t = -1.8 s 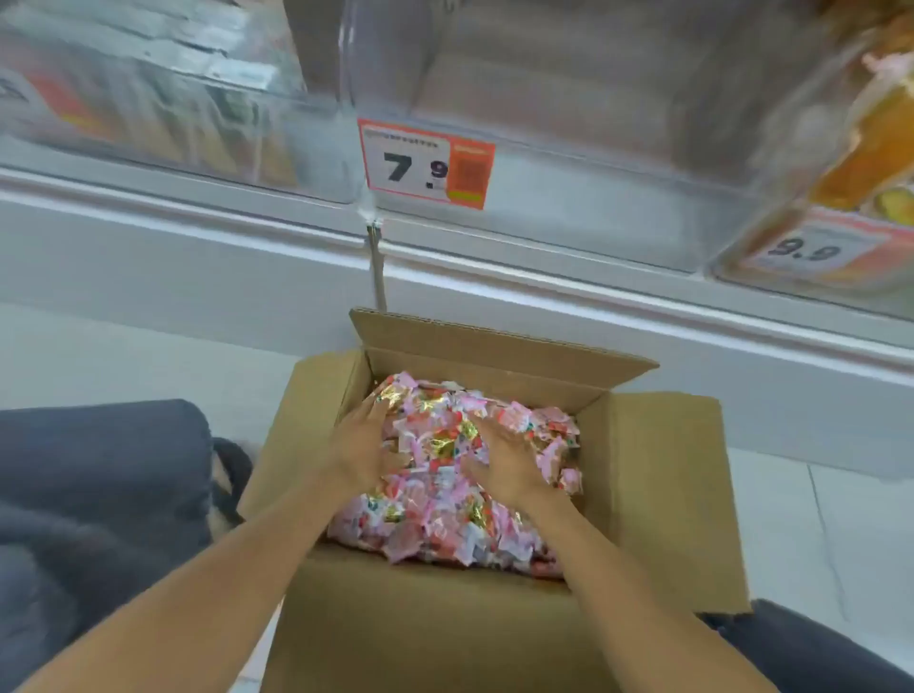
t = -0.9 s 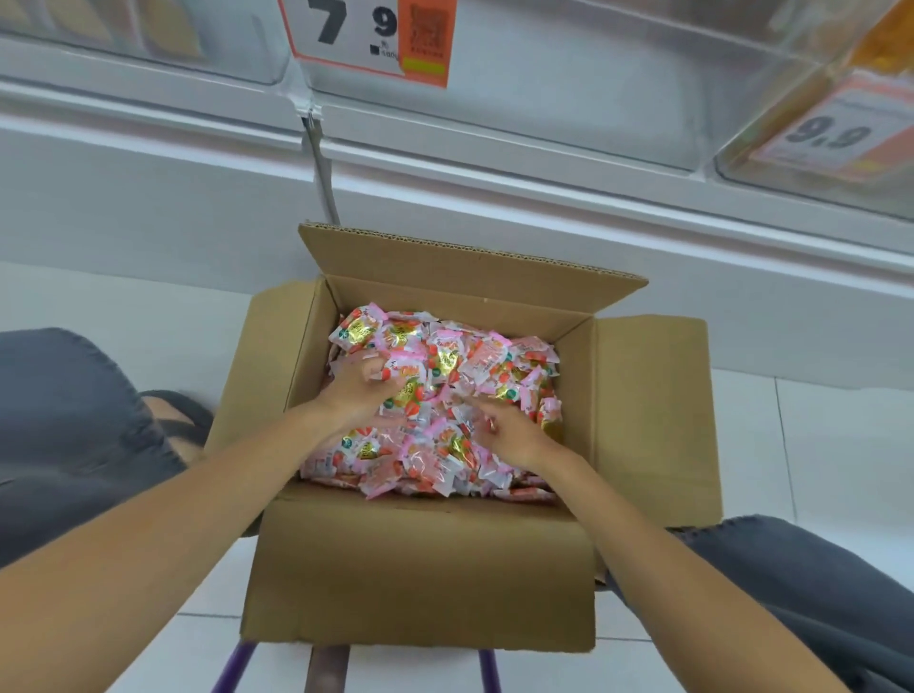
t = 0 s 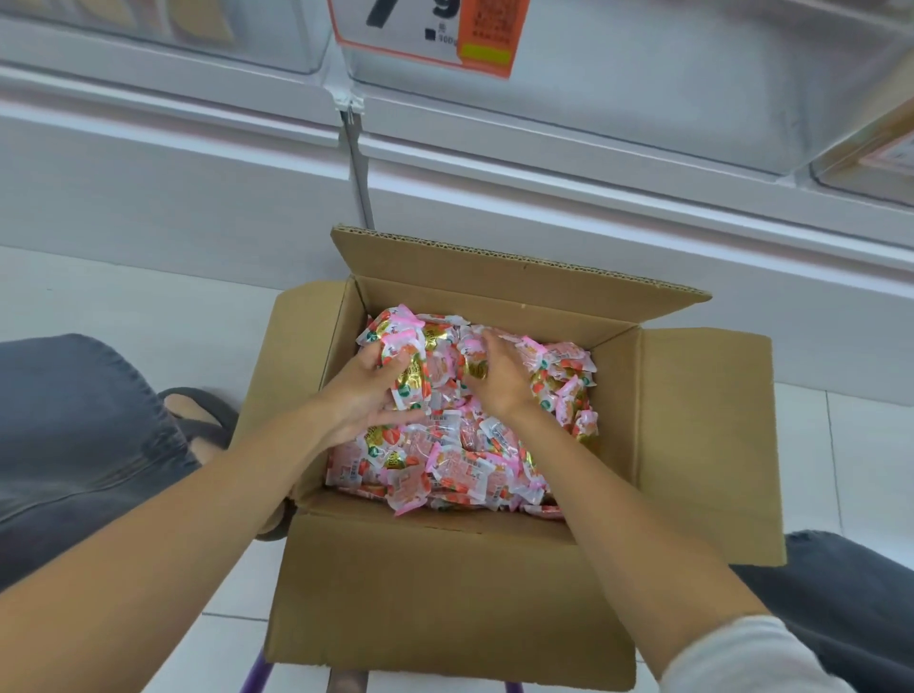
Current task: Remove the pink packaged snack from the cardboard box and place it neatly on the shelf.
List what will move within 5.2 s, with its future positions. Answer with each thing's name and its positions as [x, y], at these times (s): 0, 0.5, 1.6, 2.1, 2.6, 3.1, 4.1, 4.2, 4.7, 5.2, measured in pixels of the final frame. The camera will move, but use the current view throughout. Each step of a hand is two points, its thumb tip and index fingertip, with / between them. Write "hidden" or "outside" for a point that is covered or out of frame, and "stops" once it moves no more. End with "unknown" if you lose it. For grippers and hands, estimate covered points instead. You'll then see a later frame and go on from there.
bunch of pink snack packets: [407, 364] [435, 368] [385, 347] [426, 318] [458, 298] [505, 200] outside outside outside outside
left hand: [410, 356]/[398, 340] [452, 384]/[432, 360] [392, 370]/[393, 340] [433, 344]/[428, 304] [469, 308]/[484, 291] [547, 296]/[534, 217] outside outside outside outside
right hand: [463, 376]/[482, 338] [431, 369]/[448, 343] [386, 439]/[388, 429] [459, 317]/[447, 321] [454, 285]/[482, 262] [488, 188]/[475, 186] outside outside outside outside

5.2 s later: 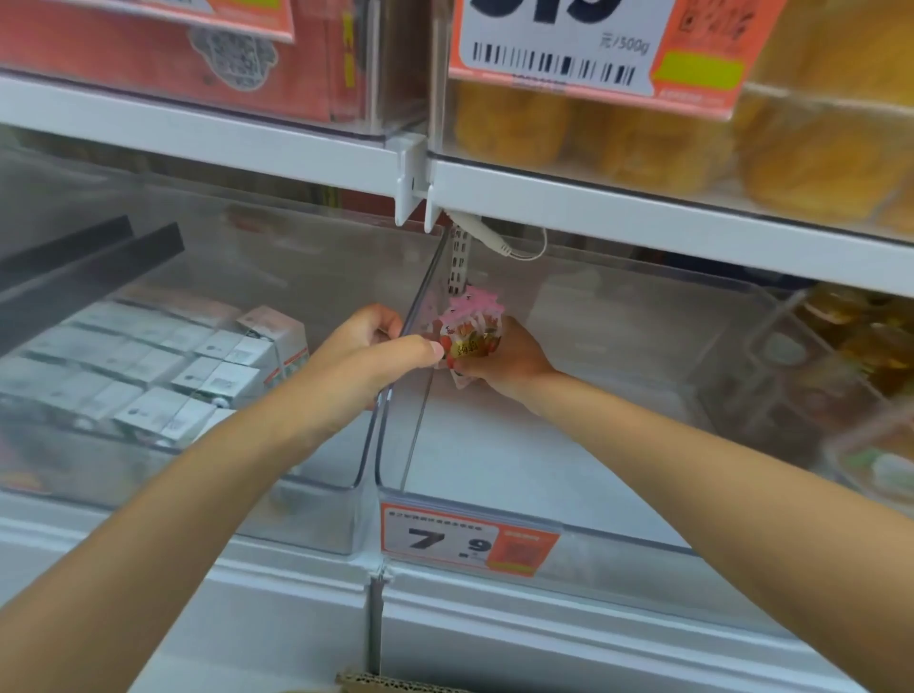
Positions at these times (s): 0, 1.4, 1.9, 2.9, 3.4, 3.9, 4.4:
bunch of pink snack packets: [470, 333] [464, 328] [464, 326] [463, 330] [462, 361] stops
left hand: [439, 347]/[418, 332] [437, 342]/[414, 338] [436, 340]/[414, 337] [456, 343]/[410, 342] [502, 658]/[462, 677] outside outside
right hand: [447, 376]/[467, 338] [456, 358]/[487, 321] [449, 354]/[482, 322] [458, 356]/[509, 311] [608, 648]/[600, 627] outside outside

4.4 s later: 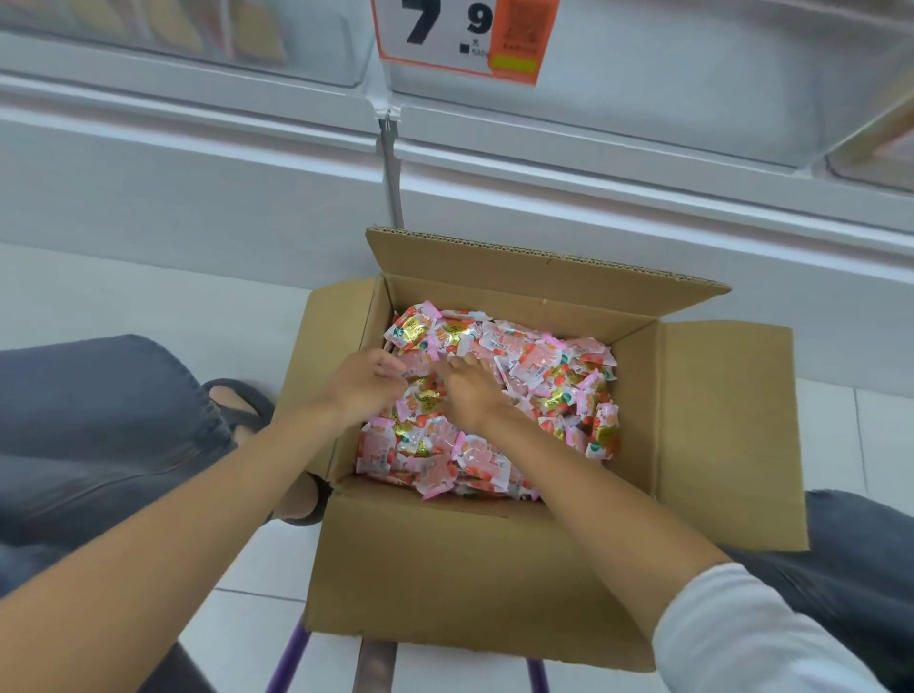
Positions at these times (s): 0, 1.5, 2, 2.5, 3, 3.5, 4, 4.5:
bunch of pink snack packets: [414, 367] [412, 377] [419, 378] [406, 366] [439, 323] [468, 263] [528, 114] outside
left hand: [402, 388]/[407, 374] [436, 369]/[428, 361] [430, 370]/[429, 363] [418, 354]/[419, 355] [465, 341]/[464, 324] [457, 341]/[477, 244] [462, 121]/[456, 58] outside
right hand: [436, 404]/[432, 376] [471, 407]/[489, 432] [458, 431]/[459, 400] [487, 370]/[488, 374] [458, 334]/[478, 300] [462, 286]/[456, 266] [503, 141]/[497, 107] outside

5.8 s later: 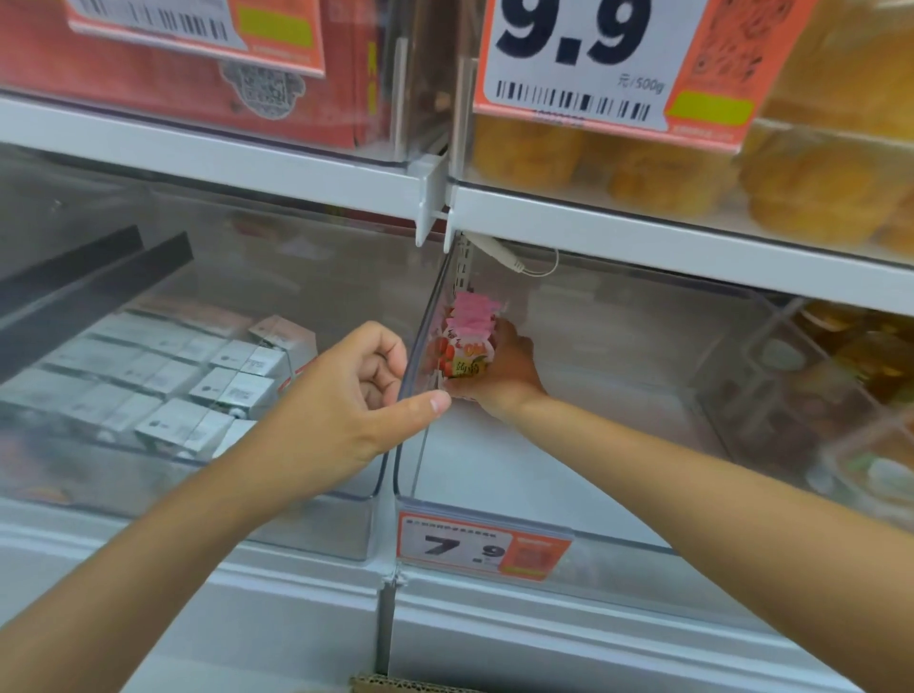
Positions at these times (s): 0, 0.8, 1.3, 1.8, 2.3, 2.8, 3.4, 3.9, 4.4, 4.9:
left hand: [444, 399]/[405, 377] [443, 400]/[403, 377] [449, 399]/[404, 378] [442, 398]/[401, 378] [446, 389]/[398, 376] outside outside outside outside outside
right hand: [438, 388]/[478, 329] [451, 377]/[456, 358] [460, 383]/[471, 374] [444, 394]/[464, 380] [468, 398]/[505, 367] outside/[549, 687] outside outside outside outside

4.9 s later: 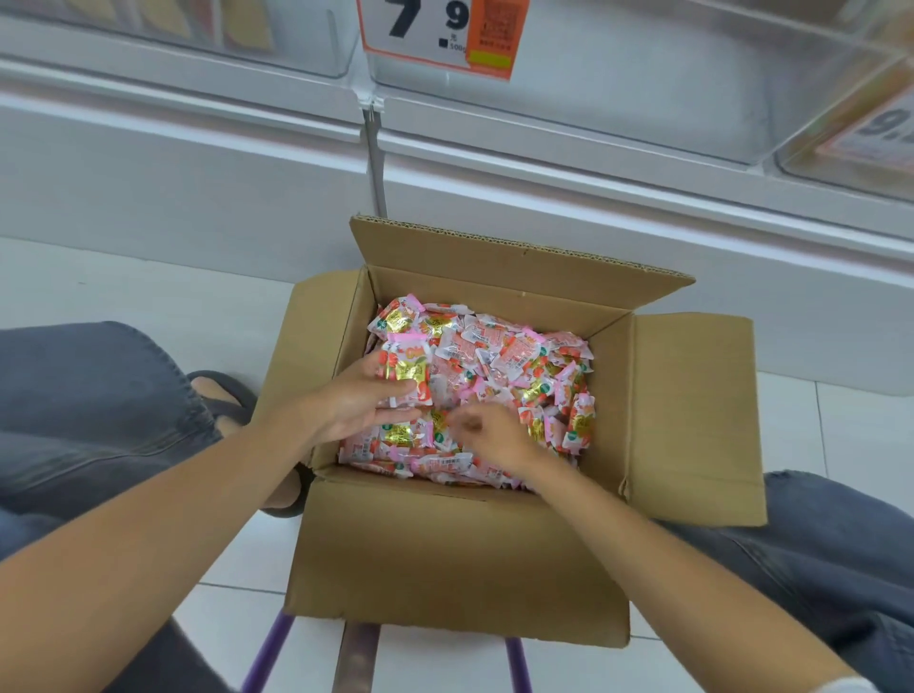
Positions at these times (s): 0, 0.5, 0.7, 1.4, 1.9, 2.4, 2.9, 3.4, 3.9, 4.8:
bunch of pink snack packets: [408, 372] [416, 345] [422, 339] outside outside outside outside outside stops
left hand: [421, 390]/[419, 360] [428, 373]/[433, 343] [448, 364]/[439, 334] [512, 17]/outside outside outside outside stops
right hand: [448, 432]/[441, 423] [439, 339]/[434, 354] [447, 344]/[447, 329] outside outside outside outside outside outside outside

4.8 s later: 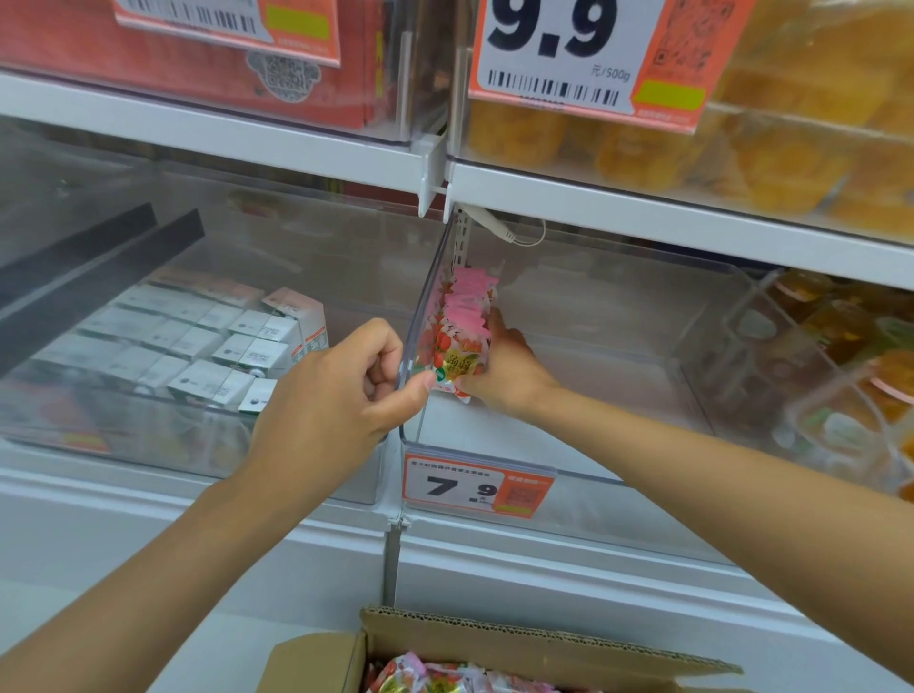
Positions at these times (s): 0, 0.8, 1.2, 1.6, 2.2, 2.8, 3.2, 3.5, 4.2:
bunch of pink snack packets: [460, 353] [456, 368] [464, 372] [464, 372] hidden hidden hidden hidden hidden
left hand: [431, 374]/[386, 384] [429, 374]/[381, 385] [457, 393]/[408, 421] outside outside outside outside outside outside
right hand: [446, 383]/[474, 310] [465, 384]/[483, 344] [518, 380]/[523, 362] outside outside outside outside outside outside

